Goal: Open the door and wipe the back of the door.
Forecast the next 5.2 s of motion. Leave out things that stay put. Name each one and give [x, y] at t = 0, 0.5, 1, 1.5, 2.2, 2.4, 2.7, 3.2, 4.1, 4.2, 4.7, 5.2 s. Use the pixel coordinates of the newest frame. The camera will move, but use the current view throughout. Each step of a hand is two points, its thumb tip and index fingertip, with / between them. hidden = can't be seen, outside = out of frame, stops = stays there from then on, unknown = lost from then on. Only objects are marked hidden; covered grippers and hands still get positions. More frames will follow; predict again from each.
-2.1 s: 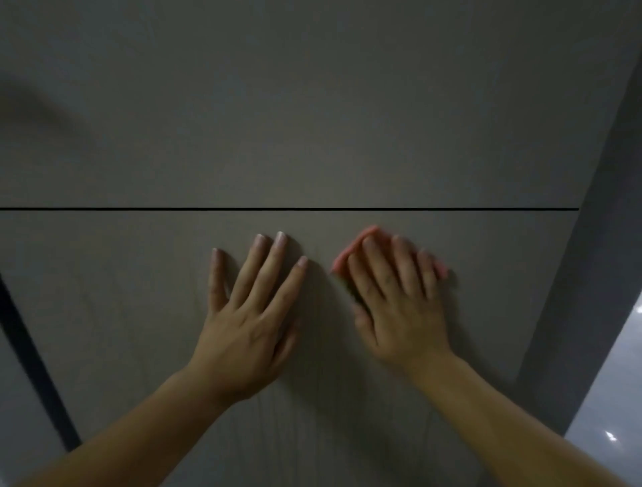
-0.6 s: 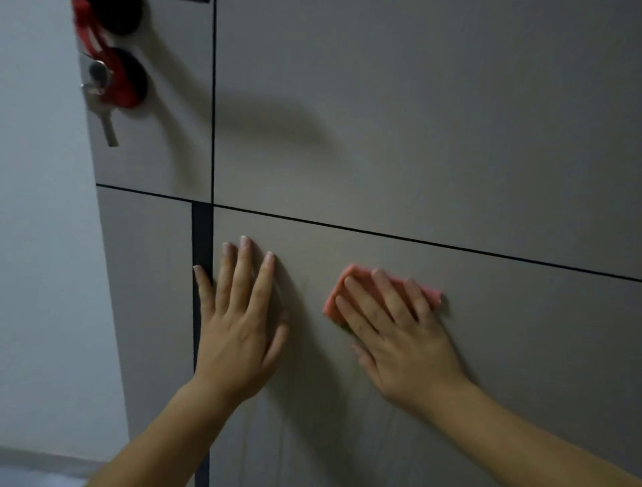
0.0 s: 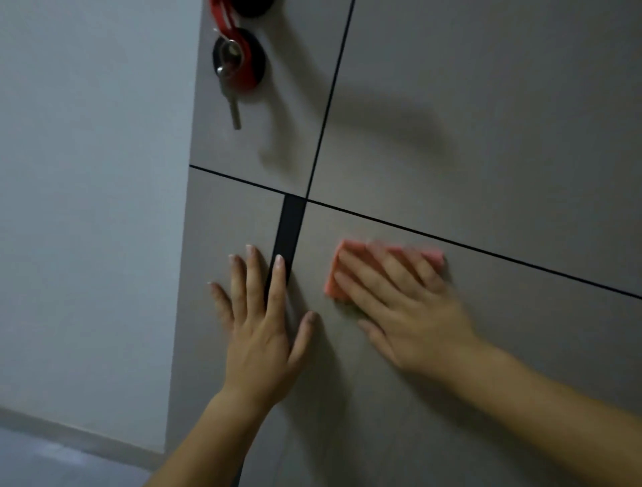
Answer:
pink and green cleaning cloth: [383, 272] [289, 210] [228, 212] [260, 260] [276, 316] [236, 306] [356, 313] [393, 315] [501, 386] [483, 419] [565, 427] outside
left hand: [312, 310]/[273, 255] [287, 316]/[236, 269] [264, 334]/[211, 297] [266, 354]/[221, 318] [266, 375]/[215, 344] [263, 376]/[214, 346] [273, 383]/[228, 350] [294, 393]/[253, 353] [392, 428]/[398, 367] [402, 429]/[410, 370] [454, 442]/[478, 385] [492, 459]/[516, 401]
right hand: [361, 307]/[346, 257] [275, 256]/[252, 204] [227, 255]/[198, 212] [255, 302]/[228, 259] [272, 356]/[244, 315] [235, 343]/[206, 306] [339, 343]/[321, 302] [359, 346]/[363, 297] [456, 404]/[475, 361] [450, 436]/[453, 396] [513, 436]/[540, 399] [632, 413]/outside

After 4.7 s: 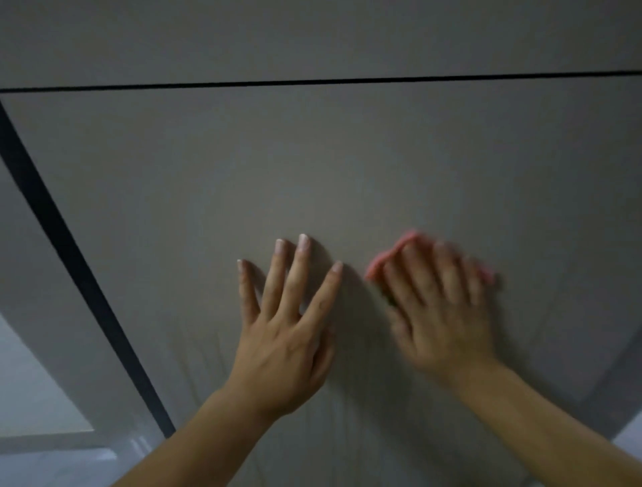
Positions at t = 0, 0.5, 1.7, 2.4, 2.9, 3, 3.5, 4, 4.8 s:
pink and green cleaning cloth: [429, 271] [551, 199] [617, 312] [445, 357] [357, 329] [338, 307] [269, 321] [174, 339] [63, 329]
left hand: [327, 325]/[330, 259] [369, 328]/[377, 263] [406, 338]/[416, 277] [275, 379]/[251, 322] [235, 378]/[213, 325] [232, 379]/[211, 327] [206, 389]/[179, 344] [126, 391]/[106, 356] [76, 330]/[52, 320]
right hand: [391, 299]/[394, 251] [490, 232]/[547, 177] [561, 315]/[625, 301] [402, 376]/[421, 336] [329, 355]/[324, 312] [310, 339]/[310, 293] [259, 356]/[234, 316] [185, 368]/[138, 340] [163, 341]/[121, 307]

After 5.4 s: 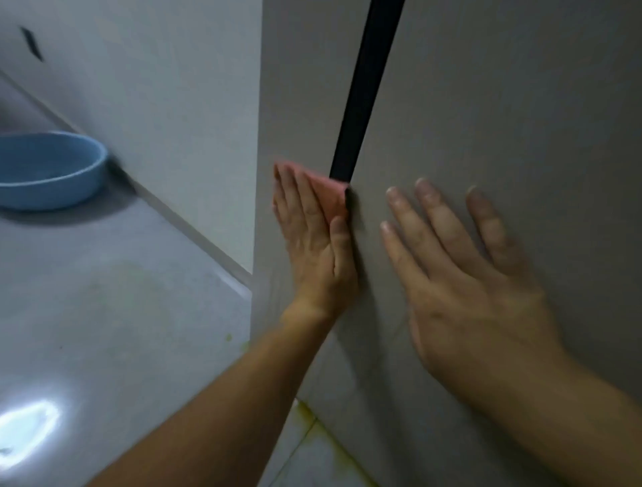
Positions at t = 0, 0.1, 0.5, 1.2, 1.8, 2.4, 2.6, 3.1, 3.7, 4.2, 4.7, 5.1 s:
pink and green cleaning cloth: [313, 196] [325, 270] [323, 268] [275, 327] [277, 357] [301, 355] [304, 317] [359, 301] [389, 293] [359, 359] [323, 399] [314, 400]
left hand: [335, 211]/[295, 177] [347, 283]/[305, 249] [344, 276]/[303, 247] [288, 324]/[259, 313] [279, 355]/[270, 353] [318, 348]/[284, 343] [329, 321]/[292, 295] [395, 323]/[352, 272] [432, 319]/[381, 262] [385, 368]/[340, 335] [337, 392]/[308, 394] [322, 389]/[308, 394]
right hand: [424, 279]/[410, 208] [425, 305]/[402, 219] [382, 326]/[381, 249] [321, 349]/[308, 299] [317, 353]/[312, 309] [358, 359]/[346, 312] [375, 348]/[360, 296] [450, 332]/[435, 268] [501, 344]/[496, 265] [412, 379]/[402, 313] [404, 403]/[390, 346] [399, 405]/[391, 352]

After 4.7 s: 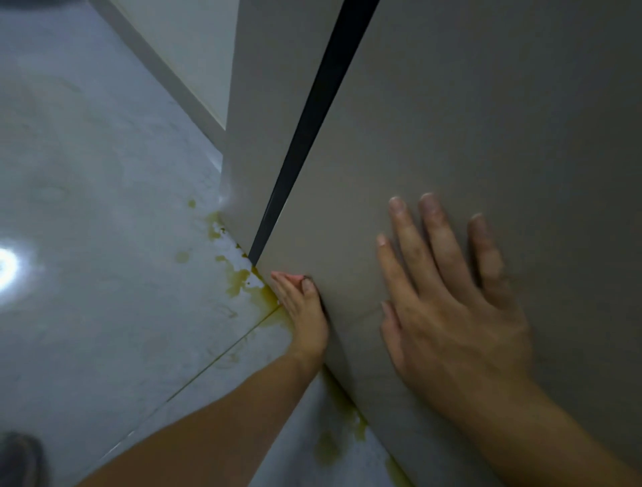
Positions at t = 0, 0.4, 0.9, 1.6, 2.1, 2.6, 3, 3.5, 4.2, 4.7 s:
pink and green cleaning cloth: [293, 283] [283, 283] [365, 192] outside [463, 332] [366, 339] [350, 347] [335, 349] outside outside
left hand: [311, 279]/[277, 276] [294, 274]/[276, 277] [401, 212]/[342, 160] outside [501, 360]/[452, 288] [398, 345]/[344, 311] [389, 345]/[322, 321] [354, 331]/[311, 333] outside outside
right hand: [402, 293]/[405, 222] [396, 294]/[402, 231] [463, 302]/[480, 203] outside [604, 381]/outside [546, 377]/[581, 302] [513, 377]/[535, 304] [506, 375]/[529, 306] outside outside

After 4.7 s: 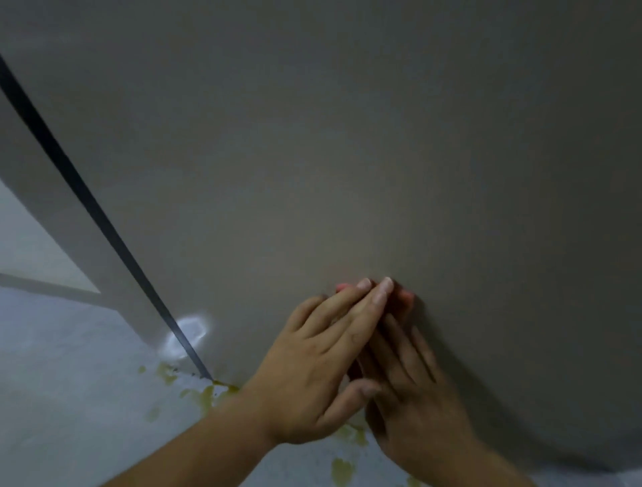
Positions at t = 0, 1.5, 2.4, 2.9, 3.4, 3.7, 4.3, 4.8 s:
pink and green cleaning cloth: [379, 306] [584, 432] [536, 460] [516, 446] [494, 429] [482, 441] [454, 406] [475, 362]
left hand: [377, 363]/[378, 285] [449, 378]/[506, 345] [438, 396]/[491, 363] [442, 401]/[489, 364] [452, 409]/[490, 365] [435, 405]/[478, 369] [383, 374]/[425, 335] [314, 364]/[350, 319]
right hand: [375, 374]/[360, 323] [553, 408]/[609, 441] [527, 447]/[546, 464] unknown

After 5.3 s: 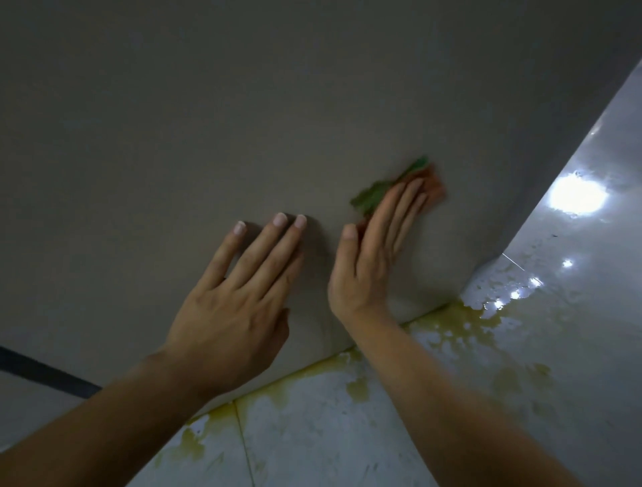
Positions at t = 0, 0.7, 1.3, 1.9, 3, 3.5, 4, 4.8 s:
pink and green cleaning cloth: [400, 190] [348, 253] [383, 285] [354, 333] [336, 313] [341, 341] [443, 303] [614, 39]
left hand: [278, 304]/[292, 235] [221, 309]/[233, 239] [258, 319]/[279, 258] [264, 309]/[291, 256] [245, 326]/[262, 272] [255, 341]/[267, 289] [308, 332]/[319, 289] [176, 78]/[186, 137]
right hand: [354, 223]/[401, 194] [302, 279]/[348, 244] [352, 280]/[389, 278] [334, 337]/[368, 330] [304, 331]/[342, 307] [312, 349]/[350, 338] [462, 275]/[456, 275] [518, 78]/[538, 36]

